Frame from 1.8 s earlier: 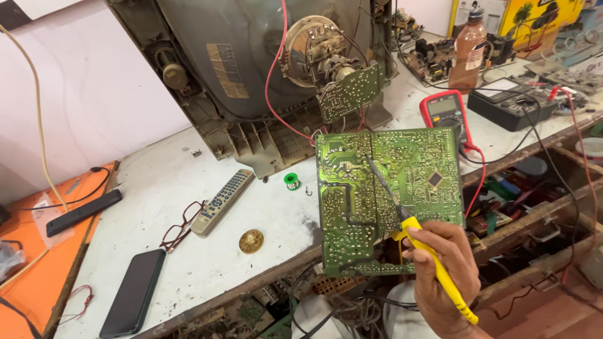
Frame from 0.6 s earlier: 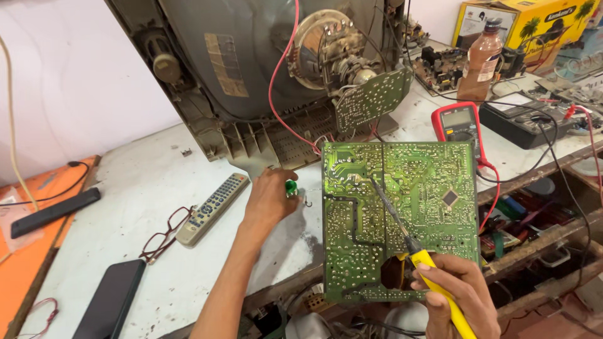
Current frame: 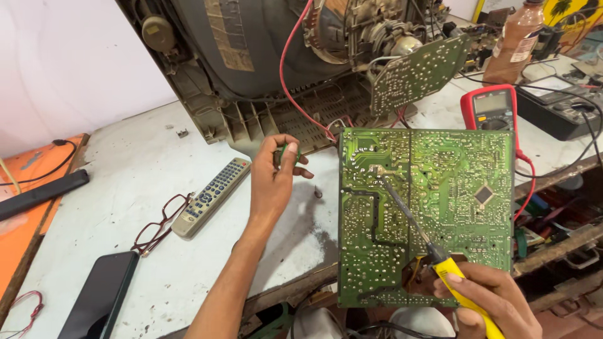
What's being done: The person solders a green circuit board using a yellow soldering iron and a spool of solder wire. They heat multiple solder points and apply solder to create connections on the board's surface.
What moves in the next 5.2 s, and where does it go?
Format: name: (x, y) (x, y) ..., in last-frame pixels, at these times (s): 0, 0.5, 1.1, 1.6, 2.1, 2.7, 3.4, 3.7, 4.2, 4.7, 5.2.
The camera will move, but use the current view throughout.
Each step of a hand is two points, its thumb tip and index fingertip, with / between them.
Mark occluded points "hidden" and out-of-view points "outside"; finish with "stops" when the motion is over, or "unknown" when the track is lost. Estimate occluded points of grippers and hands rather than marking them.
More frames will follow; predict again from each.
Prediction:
yellow soldering iron: (449, 271) (430, 258) (427, 256) (425, 251) (427, 249) (428, 251) (434, 244) (442, 238) (444, 236) (445, 235) (449, 233)
green spool of solder wire: (282, 156) (281, 170) (293, 192) (298, 195) (297, 194) (297, 194) (296, 194) stops
left hand: (295, 145)/(298, 145) (305, 154)/(297, 156) (326, 183)/(318, 185) (329, 187)/(321, 189) (329, 184)/(320, 188) (328, 184)/(320, 188) (327, 185)/(319, 189) stops
right hand: (466, 302)/(457, 273) (439, 268)/(435, 259) (442, 269)/(438, 253) (437, 265)/(435, 246) (441, 264)/(438, 242) (443, 262)/(439, 242) (454, 252)/(446, 239) (470, 247)/(451, 229) (478, 243)/(453, 227) (483, 240)/(453, 225) (488, 237)/(456, 226)

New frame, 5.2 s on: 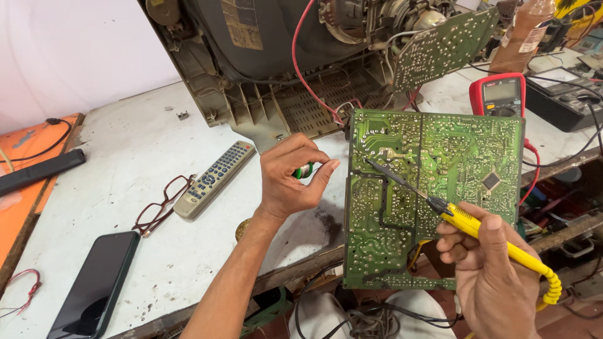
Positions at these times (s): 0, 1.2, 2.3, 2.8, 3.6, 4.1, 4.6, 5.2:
yellow soldering iron: (457, 216) (457, 215) (461, 216) (458, 215) (465, 235) (381, 268) (346, 313) (330, 315)
green spool of solder wire: (302, 169) (302, 170) (301, 169) (300, 169) (272, 155) (236, 150) (228, 150) (230, 149)
left hand: (333, 162)/(326, 165) (333, 162)/(326, 164) (332, 160)/(324, 164) (331, 160)/(323, 164) (302, 139)/(296, 142) (264, 130)/(257, 133) (258, 127)/(252, 132) (258, 128)/(249, 131)
right hand: (498, 219)/(464, 209) (499, 216)/(461, 206) (504, 215)/(466, 208) (501, 215)/(464, 208) (506, 248)/(478, 229) (386, 282)/(389, 266) outside/(331, 313) (323, 335)/(319, 308)

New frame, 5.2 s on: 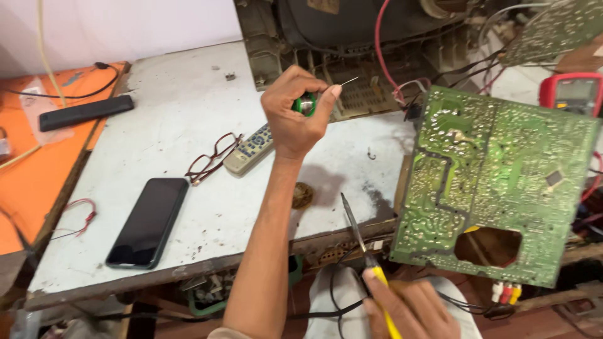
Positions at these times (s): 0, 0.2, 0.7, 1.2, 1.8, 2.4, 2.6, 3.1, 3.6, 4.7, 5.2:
yellow soldering iron: (377, 277) (357, 256) (486, 251) (490, 228) (504, 220) (509, 222) (508, 227) (502, 229) (502, 227) (506, 219) (500, 216)
green spool of solder wire: (304, 105) (305, 103) (326, 110) (342, 122) stops
left hand: (336, 87)/(326, 90) (337, 86)/(327, 89) (360, 99)/(352, 100) (375, 113)/(367, 115) stops
right hand: (366, 294)/(368, 269) (361, 270)/(364, 246) (507, 260)/(502, 237) (516, 233)/(509, 223) (535, 224)/(510, 212) (546, 227)/(514, 213) (545, 230)/(511, 217) (537, 234)/(507, 219) (538, 231)/(509, 218) (539, 223)/(512, 212) (533, 218)/(508, 207)

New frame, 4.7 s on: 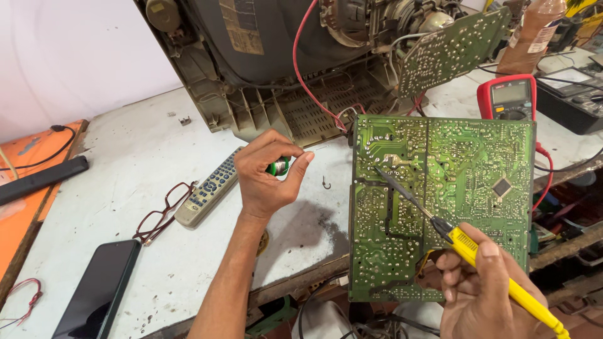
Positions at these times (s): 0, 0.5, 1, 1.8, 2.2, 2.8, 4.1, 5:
yellow soldering iron: (461, 241) (455, 238) (454, 238) (450, 241) (453, 239) (450, 239) (455, 241) (440, 234)
right hand: (491, 243)/(467, 231) (484, 239)/(462, 226) (483, 241)/(461, 227) (476, 244)/(460, 230) (482, 243)/(465, 228) (475, 240)/(458, 227) (482, 244)/(466, 229) (459, 237)/(454, 222)

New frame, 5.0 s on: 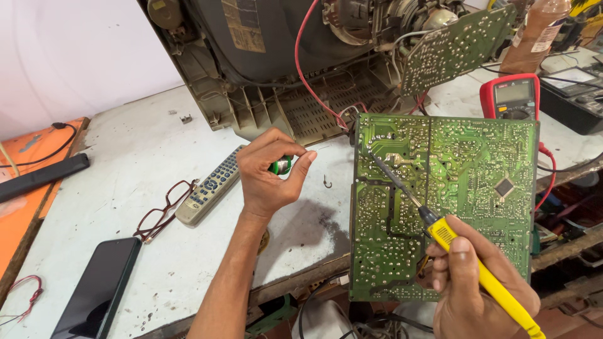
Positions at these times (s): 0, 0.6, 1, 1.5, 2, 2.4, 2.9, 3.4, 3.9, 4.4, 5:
yellow soldering iron: (443, 233) (426, 238) (421, 240) (434, 234) (435, 230) (434, 225) (428, 227) (430, 226) stops
green spool of solder wire: (281, 166) (285, 167) (292, 169) stops
left hand: (312, 154)/(306, 156) (317, 155)/(310, 159) (327, 158)/(320, 162) stops
right hand: (462, 237)/(457, 221) (437, 242)/(440, 222) (427, 246)/(433, 225) (444, 244)/(445, 223) (449, 240)/(446, 218) (446, 234)/(444, 214) (437, 234)/(443, 211) stops

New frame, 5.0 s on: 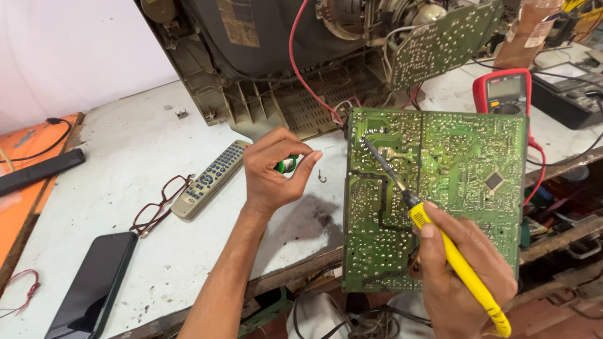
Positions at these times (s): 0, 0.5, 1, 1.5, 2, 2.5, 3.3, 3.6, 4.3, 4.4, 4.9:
yellow soldering iron: (422, 217) (453, 222) (465, 246) (445, 248) (451, 244) (461, 237) (459, 243) (455, 244) (429, 252) stops
right hand: (429, 222)/(433, 205) (453, 230)/(464, 211) (480, 255)/(482, 240) (459, 260)/(461, 240) (473, 251)/(467, 237) (497, 239)/(465, 231) (487, 244)/(465, 235) (483, 247)/(467, 237) (433, 265)/(436, 246) (433, 265)/(437, 246) (429, 267)/(433, 248)

